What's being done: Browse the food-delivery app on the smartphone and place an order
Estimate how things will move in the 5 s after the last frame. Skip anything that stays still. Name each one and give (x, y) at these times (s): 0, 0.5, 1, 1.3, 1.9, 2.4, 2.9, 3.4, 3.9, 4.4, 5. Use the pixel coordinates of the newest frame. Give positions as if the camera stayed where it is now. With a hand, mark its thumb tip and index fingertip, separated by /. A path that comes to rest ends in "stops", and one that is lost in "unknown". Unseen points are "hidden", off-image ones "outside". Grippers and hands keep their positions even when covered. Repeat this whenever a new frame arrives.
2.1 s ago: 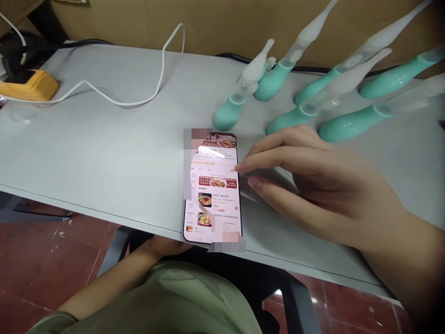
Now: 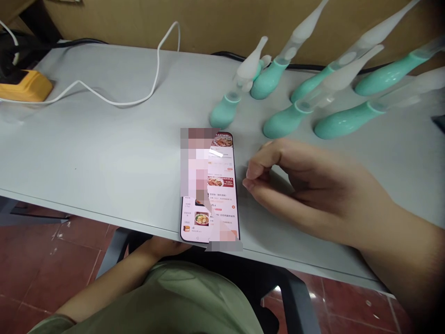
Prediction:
right hand: (252, 183)/(255, 187) (256, 184)/(251, 189) (257, 175)/(245, 182) (254, 173)/(246, 180) (252, 175)/(247, 181) (265, 172)/(247, 180) (278, 178)/(258, 201) (280, 180)/(260, 203) (282, 178)/(264, 205) (280, 179)/(268, 206) (270, 187)/(248, 208)

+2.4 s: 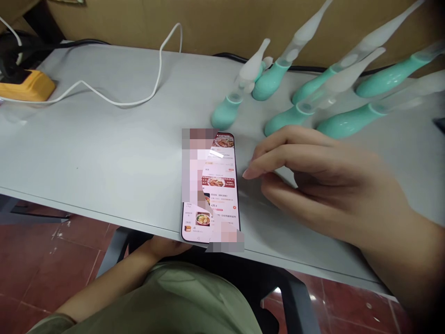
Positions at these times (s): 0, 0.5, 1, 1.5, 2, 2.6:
right hand: (266, 172)/(248, 180) (279, 179)/(259, 202) (281, 180)/(261, 203) (284, 179)/(266, 205) (282, 179)/(269, 206) (271, 188)/(249, 208)

